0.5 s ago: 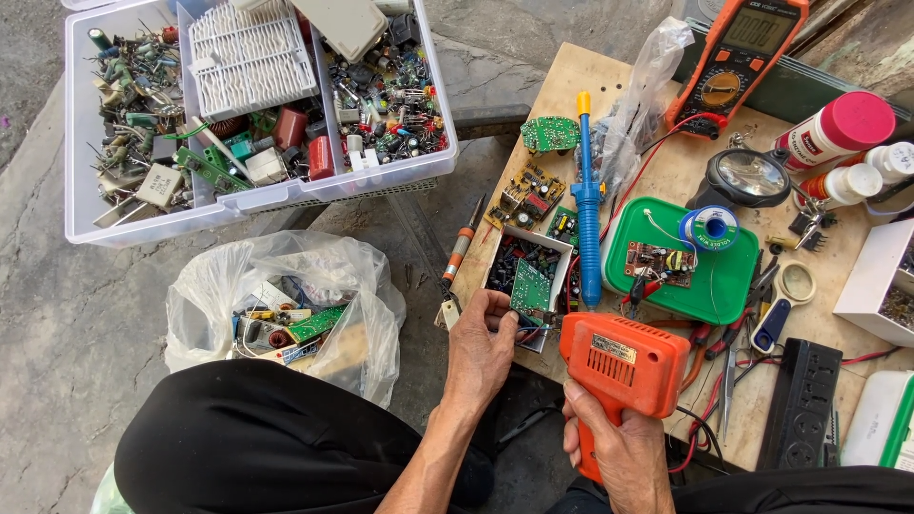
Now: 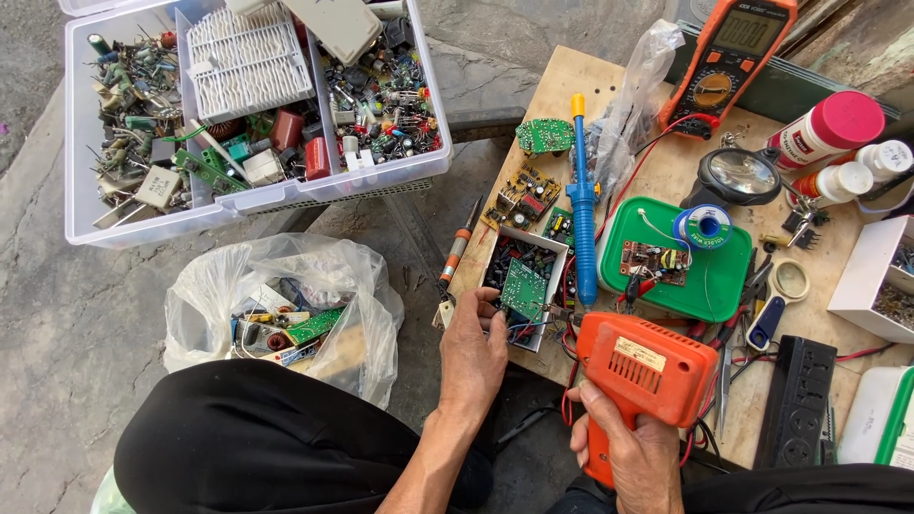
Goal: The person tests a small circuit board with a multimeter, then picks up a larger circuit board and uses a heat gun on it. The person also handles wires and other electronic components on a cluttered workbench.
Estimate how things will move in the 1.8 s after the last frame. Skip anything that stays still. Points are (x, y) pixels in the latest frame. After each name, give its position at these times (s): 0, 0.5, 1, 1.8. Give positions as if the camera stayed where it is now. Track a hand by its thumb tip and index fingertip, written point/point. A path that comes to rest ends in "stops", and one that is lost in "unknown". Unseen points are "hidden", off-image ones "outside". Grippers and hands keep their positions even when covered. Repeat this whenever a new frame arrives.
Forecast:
orange soldering gun: (641, 371) (660, 385) (675, 394) (678, 392)
right hand: (585, 383)/(571, 385) (604, 394)/(598, 385) (616, 399)/(611, 387) (613, 395)/(597, 396)

